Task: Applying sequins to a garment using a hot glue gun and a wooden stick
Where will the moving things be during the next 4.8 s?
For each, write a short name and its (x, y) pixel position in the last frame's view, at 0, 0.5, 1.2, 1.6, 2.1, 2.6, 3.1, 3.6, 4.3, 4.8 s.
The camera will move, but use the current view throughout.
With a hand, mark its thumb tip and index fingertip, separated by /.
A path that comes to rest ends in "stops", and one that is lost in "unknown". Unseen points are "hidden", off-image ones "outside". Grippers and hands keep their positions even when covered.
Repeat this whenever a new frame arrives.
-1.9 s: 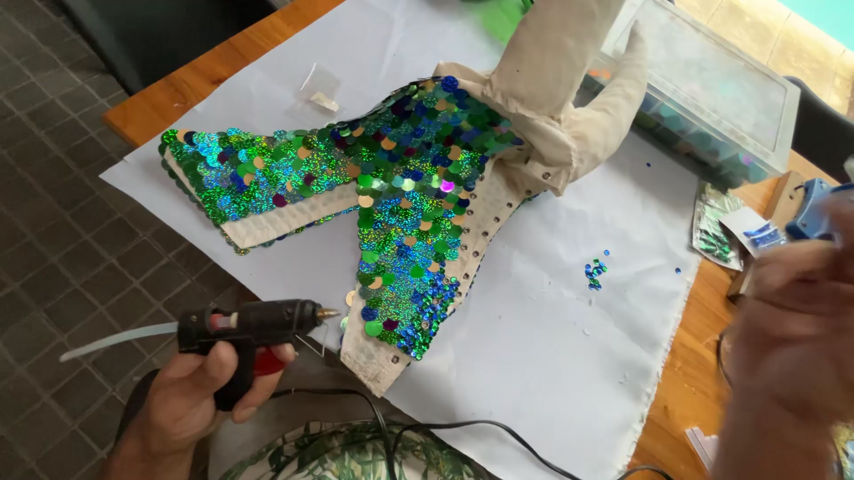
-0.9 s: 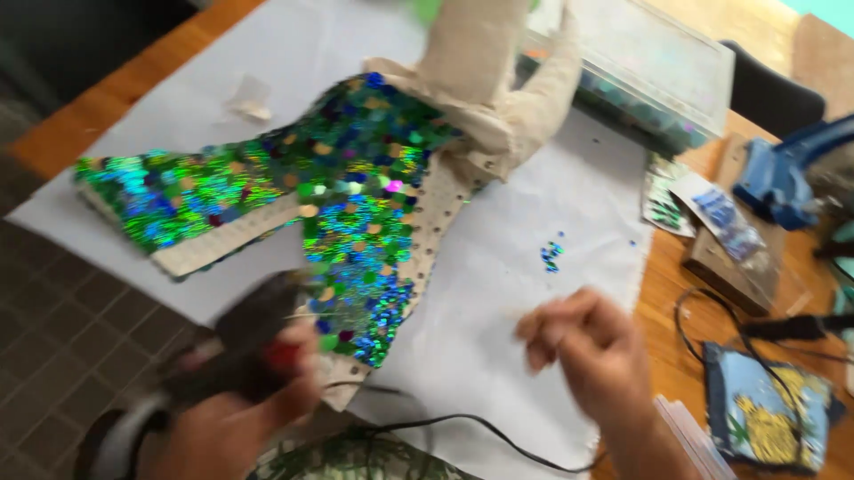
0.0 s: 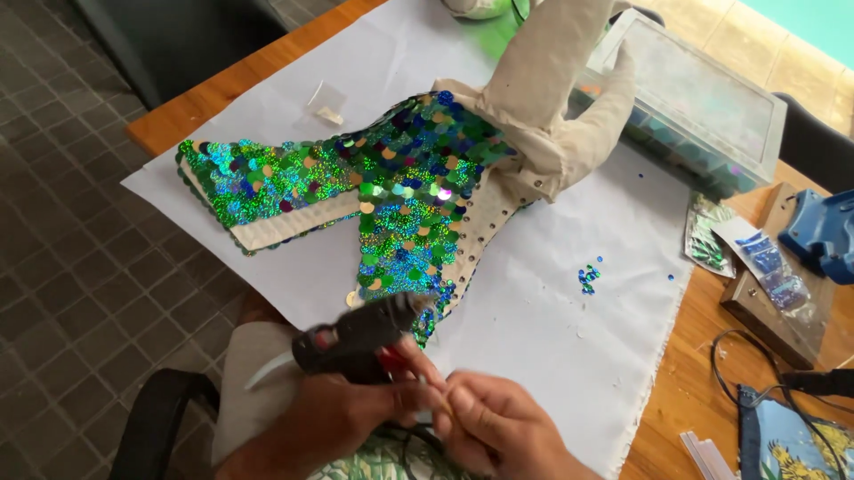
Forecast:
black hot glue gun: (358, 339) (346, 326) (394, 341) stops
wooden stick: (446, 407) (443, 388) (493, 335) (499, 336) (495, 341) (492, 336) (487, 334) (488, 336) (489, 339) (484, 334)
left hand: (433, 391)/(419, 401) (430, 371)/(422, 355) (426, 361)/(442, 358) (432, 360)/(448, 372) (431, 361)/(445, 369) (434, 362)/(446, 374) (432, 361)/(444, 379) stops
right hand: (447, 399)/(432, 414) (449, 391)/(437, 405) (489, 346)/(491, 337) (487, 336)/(496, 339) (485, 340)/(497, 344) (484, 344)/(491, 336) (491, 344)/(482, 338) (495, 345)/(476, 345) (497, 333)/(485, 376) (495, 336)/(473, 356)

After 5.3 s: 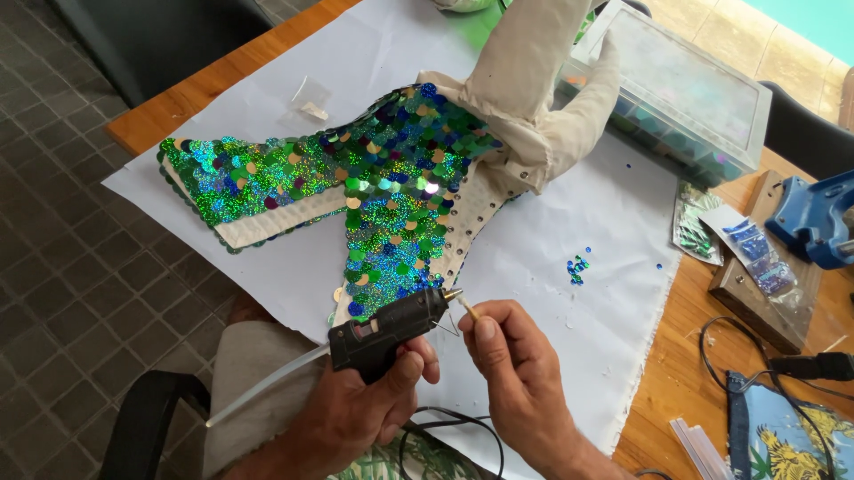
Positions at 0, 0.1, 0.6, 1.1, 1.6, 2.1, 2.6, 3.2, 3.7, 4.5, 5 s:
black hot glue gun: (386, 331) (385, 329) (391, 327) (393, 327) (396, 327) (397, 330) (387, 325) (256, 305) (248, 301) (410, 242) (413, 239)
wooden stick: (475, 317) (475, 316) (474, 316) (481, 312) (489, 313) (490, 313) (488, 311) (661, 242) (637, 269) (628, 263) (628, 263)
left hand: (417, 351)/(429, 375) (416, 351)/(430, 375) (418, 350)/(428, 366) (420, 350)/(432, 367) (425, 349)/(435, 371) (424, 352)/(439, 366) (414, 343)/(430, 358) (270, 332)/(327, 331) (271, 310)/(290, 316) (419, 256)/(371, 275) (424, 253)/(368, 273)
right hand: (485, 325)/(464, 331) (483, 324)/(465, 329) (477, 325)/(472, 324) (479, 322)/(486, 324) (485, 319)/(502, 326) (490, 313)/(499, 326) (485, 316)/(490, 321) (680, 245)/(688, 229) (619, 262)/(616, 261) (611, 255)/(606, 260) (610, 256)/(604, 260)

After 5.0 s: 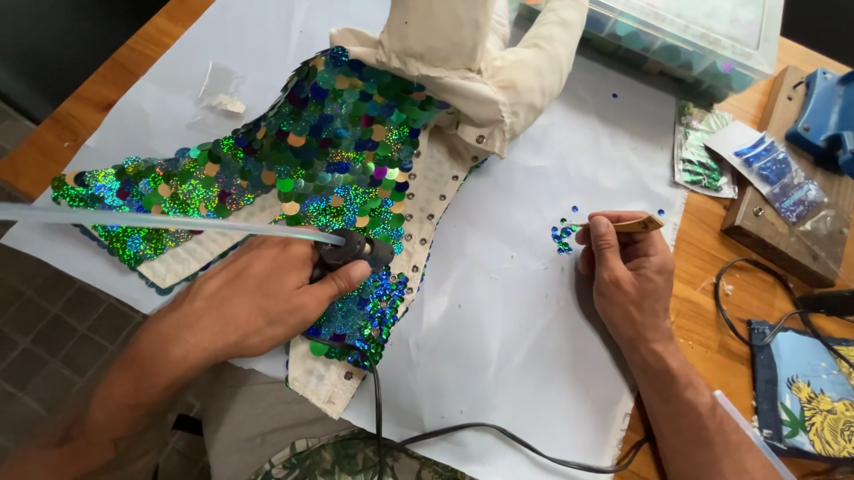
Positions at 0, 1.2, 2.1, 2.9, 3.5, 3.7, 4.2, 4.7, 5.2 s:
black hot glue gun: (354, 249) (286, 273) (126, 376) (193, 378) (189, 372) (190, 368) (311, 245) (336, 229) (328, 225)
wooden stick: (619, 225) (627, 226) (554, 251) (423, 261) (422, 266) (434, 254) (429, 253) (426, 272) (420, 267)
left hand: (368, 266)/(309, 299) (285, 295)/(296, 283) (81, 406)/(212, 375) (159, 400)/(221, 328) (157, 396)/(218, 325) (156, 393)/(218, 321) (291, 247)/(368, 265) (325, 223)/(373, 260) (325, 210)/(371, 251)
right hand: (597, 221)/(591, 225) (607, 221)/(605, 228) (533, 248)/(529, 251) (406, 263)/(398, 260) (404, 264)/(392, 261) (409, 260)/(402, 255) (407, 255)/(395, 249) (395, 269)/(384, 263) (394, 268)/(384, 262)

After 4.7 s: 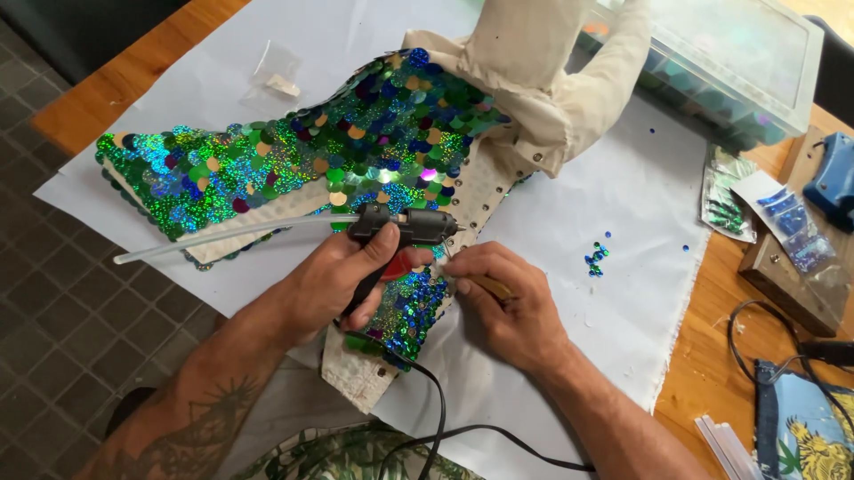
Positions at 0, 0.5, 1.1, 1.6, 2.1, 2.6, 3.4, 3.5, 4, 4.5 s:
black hot glue gun: (398, 229) (395, 225) (395, 216) (376, 208) (372, 206) (369, 217) (375, 247) (380, 255) (370, 240) (367, 252)
wooden stick: (483, 283) (478, 277) (547, 284) (458, 264) (460, 255) (473, 271) (478, 279) (471, 287) (504, 282) (500, 365)
left hand: (393, 223)/(425, 264) (401, 212)/(428, 256) (398, 205)/(424, 252) (383, 201)/(414, 244) (368, 191)/(404, 230) (422, 288)/(411, 257) (437, 300)/(415, 265) (445, 301)/(427, 275) (431, 290)/(423, 275) (432, 303)/(414, 278)
right hand: (452, 277)/(442, 269) (451, 275)/(442, 268) (515, 275)/(514, 262) (451, 268)/(447, 247) (446, 262)/(447, 258) (450, 276)/(452, 271) (462, 294)/(437, 278) (458, 300)/(433, 285) (480, 297)/(451, 281) (451, 325)/(455, 315)

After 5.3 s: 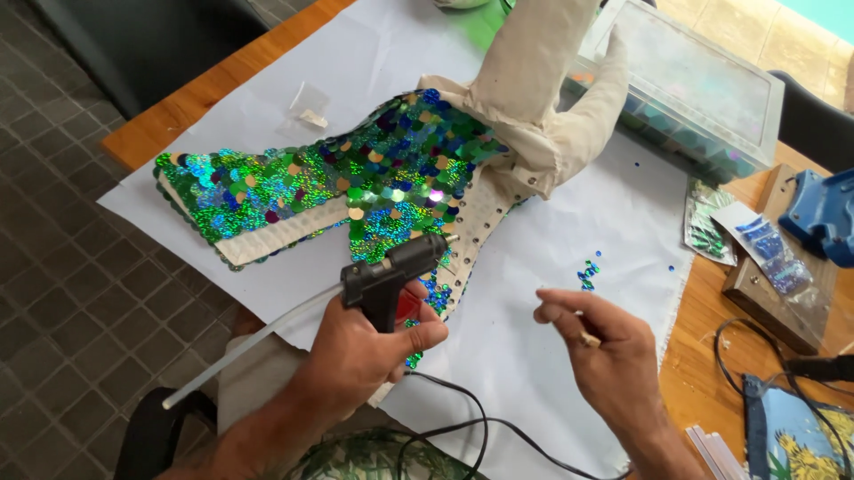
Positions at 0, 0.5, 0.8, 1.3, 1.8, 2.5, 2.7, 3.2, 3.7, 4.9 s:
black hot glue gun: (391, 276) (423, 288) (430, 292) (419, 325) (372, 369) (352, 355) (366, 354) (358, 365) (317, 354) (346, 375)
wooden stick: (582, 333) (568, 356) (568, 360) (564, 371) (575, 363) (586, 361) (545, 402) (449, 427) (432, 427) (514, 426)
small blue sequin: (453, 319) (458, 335) (458, 340) (459, 349) (460, 358) stops
left hand: (444, 327)/(429, 301) (454, 331)/(454, 316) (470, 347)/(463, 318) (453, 368)/(466, 351) (424, 416)/(422, 375) (432, 404)/(416, 360) (455, 421)/(426, 351) (438, 413)/(417, 381) (408, 396)/(382, 359) (384, 406)/(401, 404)
right hand: (548, 310)/(541, 296) (545, 331)/(530, 313) (530, 343)/(531, 333) (536, 365)/(517, 331) (539, 348)/(548, 354) (599, 353)/(553, 351) (556, 412)/(542, 396) (459, 446)/(467, 441) (443, 447)/(455, 451) (503, 409)/(495, 409)

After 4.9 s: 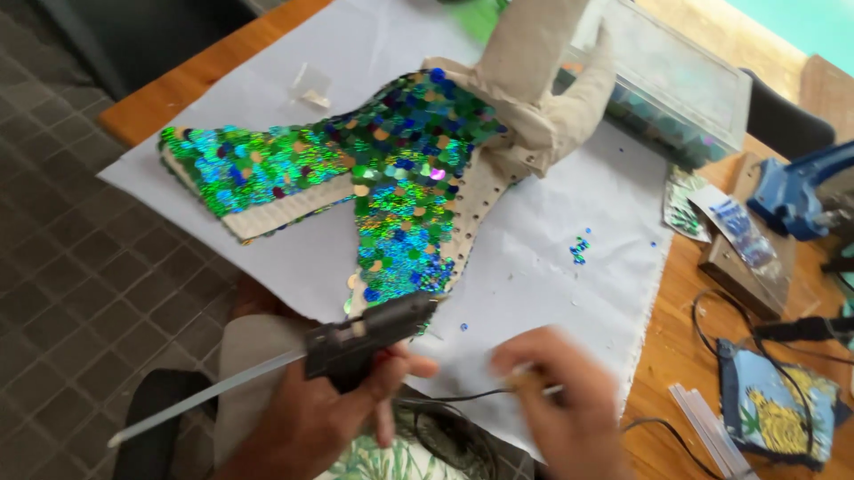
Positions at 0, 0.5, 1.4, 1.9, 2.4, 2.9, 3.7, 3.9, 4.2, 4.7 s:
black hot glue gun: (364, 337) (338, 351) (350, 355) (354, 350) (349, 350) (342, 333) (419, 240) (424, 237) stops
wooden stick: (523, 380) (506, 356) (484, 324) (533, 313) (546, 289) (550, 283) (555, 274) stops
small blue sequin: (463, 327) (463, 327) (488, 309) (500, 299) (515, 280) (507, 280) stops
left hand: (404, 363)/(417, 365) (376, 380)/(387, 368) (382, 378)/(385, 358) (377, 370)/(371, 338) (381, 373)/(382, 349) (374, 351)/(379, 354) (436, 249)/(406, 262) (442, 245)/(395, 259) (444, 248)/(397, 263) (443, 252)/(389, 267)
right hand: (511, 366)/(505, 366) (603, 330)/(596, 324) (485, 329)/(484, 322) (529, 318)/(513, 305) (534, 295)/(529, 290) (835, 323)/(825, 299) (549, 272)/(538, 274) stops

